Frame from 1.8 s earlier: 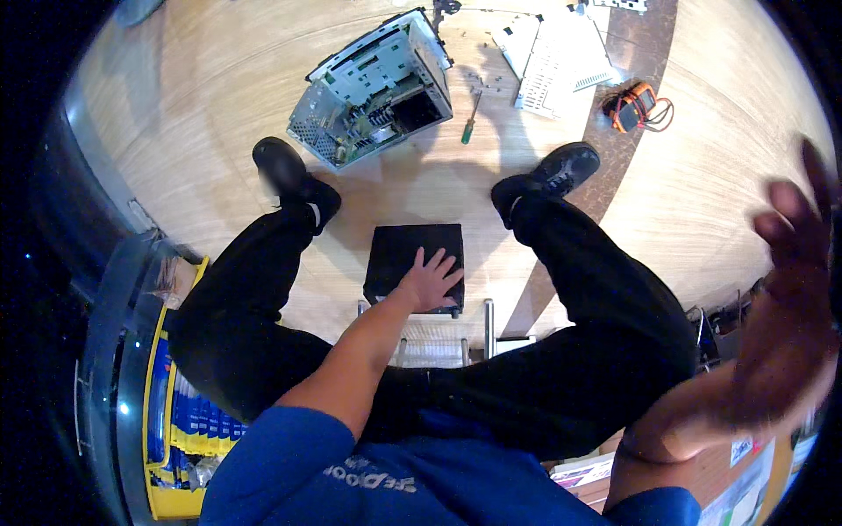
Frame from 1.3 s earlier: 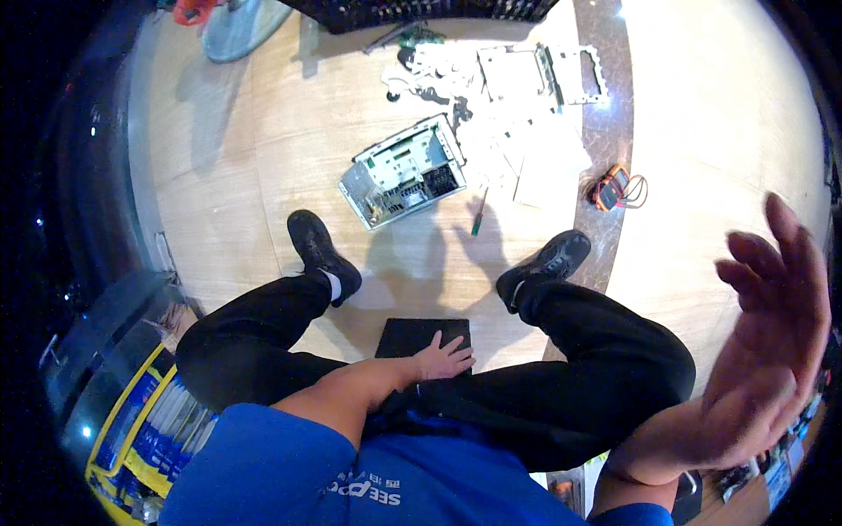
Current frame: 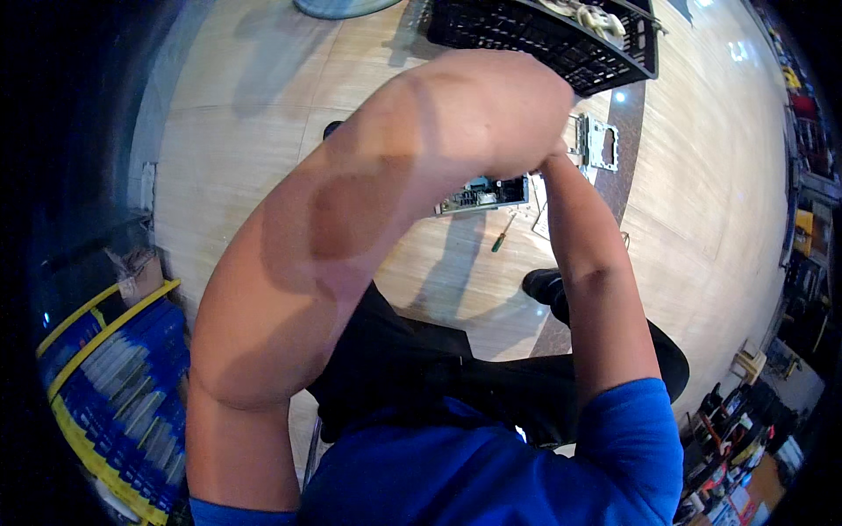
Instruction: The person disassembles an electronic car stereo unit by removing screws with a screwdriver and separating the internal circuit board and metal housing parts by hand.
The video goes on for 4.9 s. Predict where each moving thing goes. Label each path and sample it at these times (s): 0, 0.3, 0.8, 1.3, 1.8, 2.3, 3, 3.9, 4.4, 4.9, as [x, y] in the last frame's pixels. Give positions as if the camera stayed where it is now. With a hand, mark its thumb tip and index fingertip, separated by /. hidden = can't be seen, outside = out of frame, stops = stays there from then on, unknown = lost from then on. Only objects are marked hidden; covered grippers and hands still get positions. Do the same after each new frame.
car stereo unit with green circuit board: [484, 191] [476, 196] [460, 193] stops
green-handled screwdriver: [503, 235] [503, 235] [503, 235] [503, 235] [501, 235] [508, 236] [512, 233] [518, 235] [518, 232] [527, 229]
left hand: [556, 138]/[545, 102] [543, 118]/[527, 85] [567, 132]/[560, 78] [584, 133]/[551, 105] [612, 164]/[582, 150] [614, 187]/[580, 174] [587, 175]/[544, 157] [588, 171]/[546, 152] [586, 181]/[537, 168] [566, 187]/[522, 170]
right hand: [501, 146]/[513, 159] [511, 187]/[511, 191] [492, 197]/[498, 210] [503, 202]/[502, 205] [501, 235]/[506, 242] [505, 237]/[508, 243] [507, 237]/[513, 233] [516, 239]/[528, 217] [511, 237]/[512, 232] [518, 230]/[520, 232]

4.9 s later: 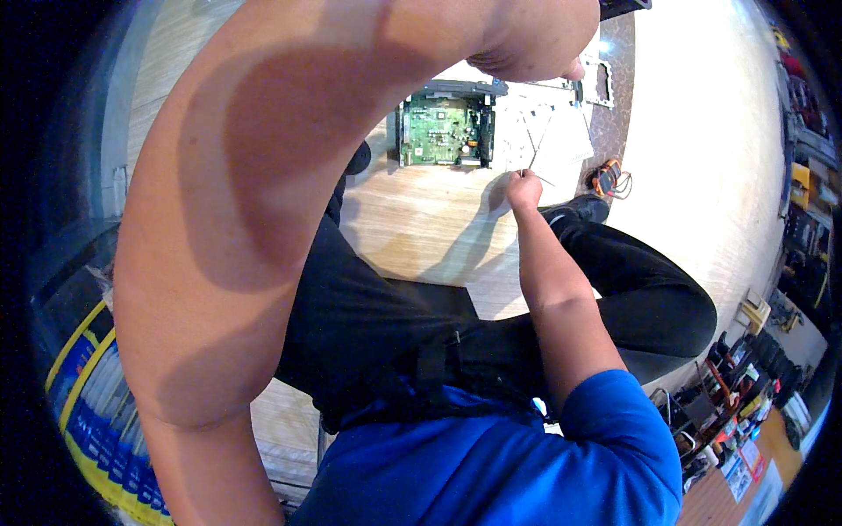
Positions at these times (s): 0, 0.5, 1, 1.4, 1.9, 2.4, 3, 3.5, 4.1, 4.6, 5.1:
green-handled screwdriver: [522, 172] [519, 172] [533, 159] [536, 145] [524, 173] [520, 165] [542, 147] [569, 124] [554, 170] [533, 176] [546, 182]
left hand: [585, 80]/[519, 66] [615, 43]/[563, 29] unknown
right hand: [512, 175]/[515, 177] [515, 177]/[516, 172] [527, 160]/[539, 149] [532, 146]/[538, 145] [513, 175]/[517, 179] [514, 165]/[516, 165] [511, 167]/[514, 165] [564, 124]/[564, 124] [550, 176]/[553, 173] [532, 181]/[535, 176] [535, 188]/[538, 188]

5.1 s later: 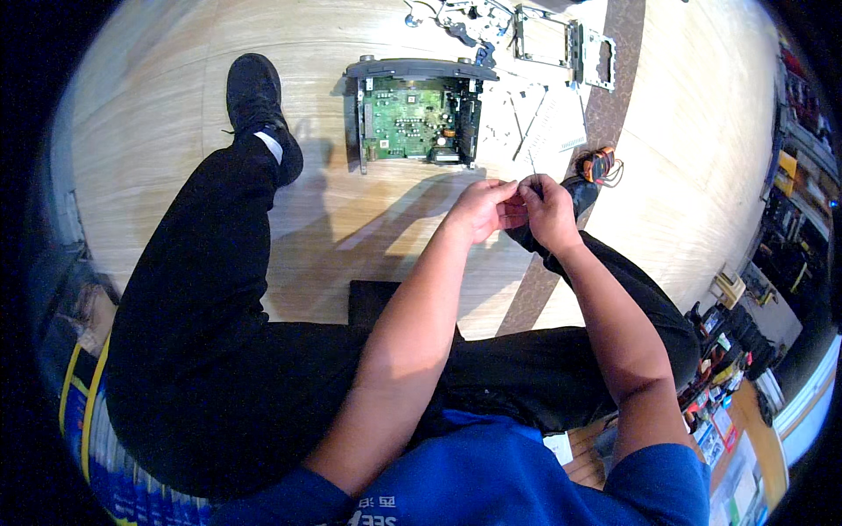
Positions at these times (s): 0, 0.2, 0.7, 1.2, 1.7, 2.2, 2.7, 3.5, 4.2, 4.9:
green-handled screwdriver: [537, 183] [542, 184] [544, 186] [493, 153] [497, 151] [521, 133] [513, 130] [505, 136] [464, 135] [462, 148]
left hand: [514, 181]/[521, 186] [513, 180]/[521, 187] [516, 180]/[522, 190] [484, 175]/[486, 180] [483, 171]/[483, 176] [483, 175]/[481, 177] [480, 175]/[479, 178] [485, 139]/[499, 148] [454, 136]/[463, 138] [452, 127]/[462, 133]
right hand: [524, 190]/[526, 188] [525, 184]/[521, 190] [525, 184]/[522, 190] [495, 149]/[494, 153] [489, 150]/[492, 152] [515, 134]/[518, 137] [506, 138]/[510, 139] [498, 145]/[500, 143] [467, 144]/[472, 143] [458, 150]/[460, 147]

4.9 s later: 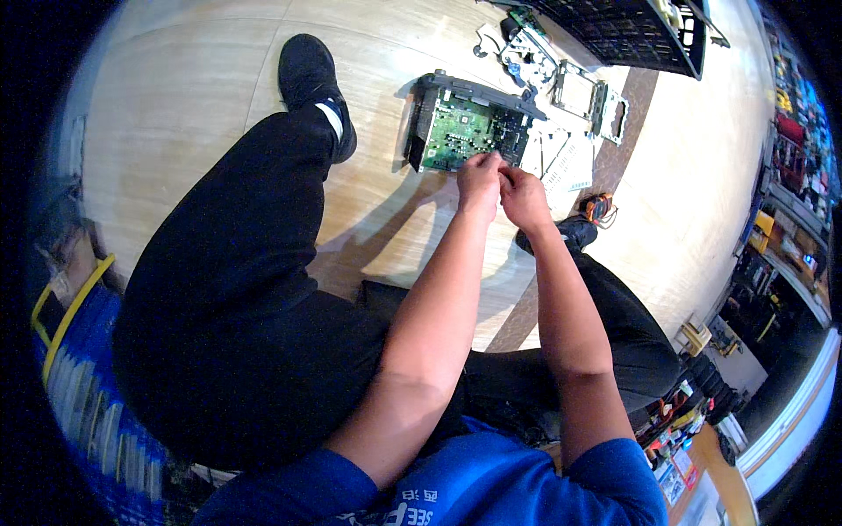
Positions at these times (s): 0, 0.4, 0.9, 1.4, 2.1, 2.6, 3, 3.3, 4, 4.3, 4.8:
green-handled screwdriver: [501, 172] [497, 201] [491, 210] [488, 208] [486, 211] [491, 209] [491, 177] [494, 168] hidden hidden hidden
left hand: [496, 153]/[502, 159] [488, 165]/[490, 166] [471, 163]/[477, 167] [468, 171]/[473, 176] [464, 171]/[473, 176] [471, 174]/[480, 177] [480, 171]/[481, 159] [473, 157]/[448, 146] [473, 155]/[483, 153] stops
right hand: [500, 173]/[499, 171] [497, 169]/[497, 169] [482, 170]/[489, 171] [473, 135]/[472, 129] [461, 127]/[469, 129] [473, 131]/[476, 130] [497, 183]/[500, 182] [498, 171]/[498, 165] [489, 138]/[488, 131] stops

